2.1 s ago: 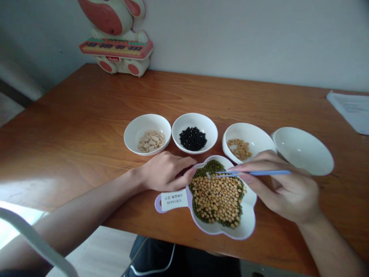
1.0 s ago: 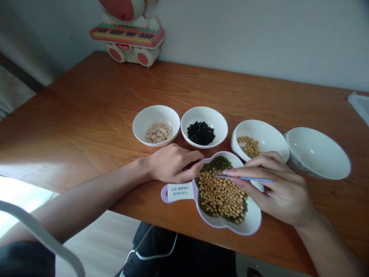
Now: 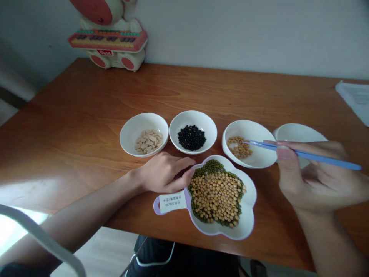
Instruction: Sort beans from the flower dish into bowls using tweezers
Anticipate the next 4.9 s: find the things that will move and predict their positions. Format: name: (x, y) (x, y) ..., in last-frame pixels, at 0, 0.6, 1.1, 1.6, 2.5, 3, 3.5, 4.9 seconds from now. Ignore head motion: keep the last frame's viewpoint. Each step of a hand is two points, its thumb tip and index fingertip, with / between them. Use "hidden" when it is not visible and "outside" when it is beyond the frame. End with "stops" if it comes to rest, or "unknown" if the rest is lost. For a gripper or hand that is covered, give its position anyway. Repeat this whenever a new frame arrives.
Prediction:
blue-purple tweezers: (303, 155) (311, 181) (269, 217) (264, 215) (253, 217) (312, 198) (271, 213) (245, 198)
left hand: (193, 172)/(194, 173) (191, 172)/(193, 171) (193, 171)/(198, 166) (193, 172)/(194, 171) stops
right hand: (271, 150)/(278, 142) (271, 171)/(276, 163) (255, 213)/(253, 202) (253, 209)/(249, 200) (241, 209)/(238, 203) (290, 187)/(287, 177) (254, 199)/(251, 192) (235, 193)/(230, 186)

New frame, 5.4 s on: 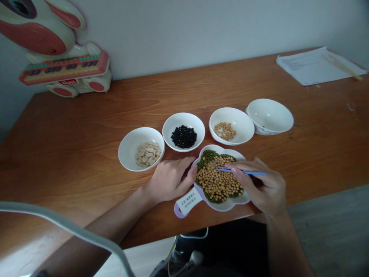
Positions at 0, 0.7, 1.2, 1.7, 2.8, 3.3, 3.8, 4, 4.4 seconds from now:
blue-purple tweezers: (240, 171) (247, 166) (243, 169) (235, 170) (236, 169) (233, 168) (266, 171) (264, 152) (238, 168)
right hand: (234, 171)/(228, 167) (239, 167)/(235, 160) (233, 168)/(229, 160) (229, 172)/(225, 161) (230, 171)/(226, 162) (228, 170)/(223, 160) (247, 166)/(252, 153) (251, 153)/(256, 141) (227, 167)/(225, 159)

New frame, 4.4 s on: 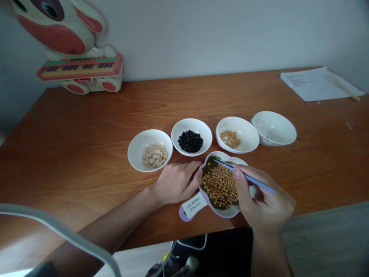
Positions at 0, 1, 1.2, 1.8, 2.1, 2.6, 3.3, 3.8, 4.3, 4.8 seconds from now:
blue-purple tweezers: (244, 175) (229, 174) (229, 173) (246, 174) (262, 171) (255, 172) (246, 174) (244, 173) (242, 173) (250, 177)
right hand: (233, 173)/(232, 166) (224, 174)/(221, 168) (224, 174)/(222, 167) (235, 173)/(234, 166) (252, 170)/(253, 160) unknown

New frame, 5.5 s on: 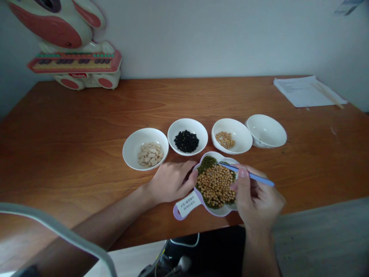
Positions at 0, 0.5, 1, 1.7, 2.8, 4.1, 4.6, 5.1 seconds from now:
blue-purple tweezers: (246, 173) (236, 174) (235, 173) (235, 172) (256, 171) (236, 171) (235, 170) (268, 170)
right hand: (238, 172)/(235, 165) (229, 175)/(226, 168) (229, 174)/(226, 167) (229, 174)/(226, 167) (246, 169)/(244, 159) (231, 169)/(230, 165) (230, 170)/(228, 165) (259, 167)/(253, 161)

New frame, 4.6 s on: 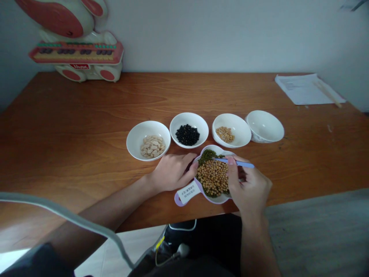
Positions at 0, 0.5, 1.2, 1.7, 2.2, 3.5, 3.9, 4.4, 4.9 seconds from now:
blue-purple tweezers: (234, 162) (264, 161) (238, 163) (230, 169) (228, 176) (225, 178) (220, 178) (221, 182) (220, 183)
right hand: (229, 162)/(227, 157) (256, 159)/(250, 153) (233, 164)/(229, 157) (225, 169)/(221, 162) (221, 175)/(216, 169) (216, 179)/(216, 170) (212, 180)/(212, 171) (212, 185)/(213, 172) (212, 185)/(211, 173)

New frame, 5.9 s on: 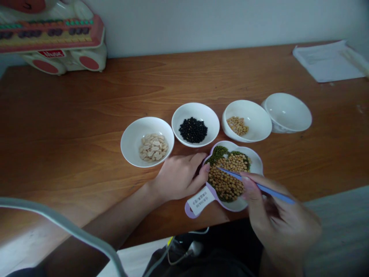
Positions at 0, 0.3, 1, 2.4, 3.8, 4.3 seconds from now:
blue-purple tweezers: (256, 185) (296, 158) (246, 195) (292, 163) (242, 180) (245, 180)
right hand: (244, 183)/(243, 174) (284, 159)/(287, 146) (235, 191)/(234, 182) (278, 160)/(281, 151) (235, 181)/(230, 175) (238, 181)/(233, 175)

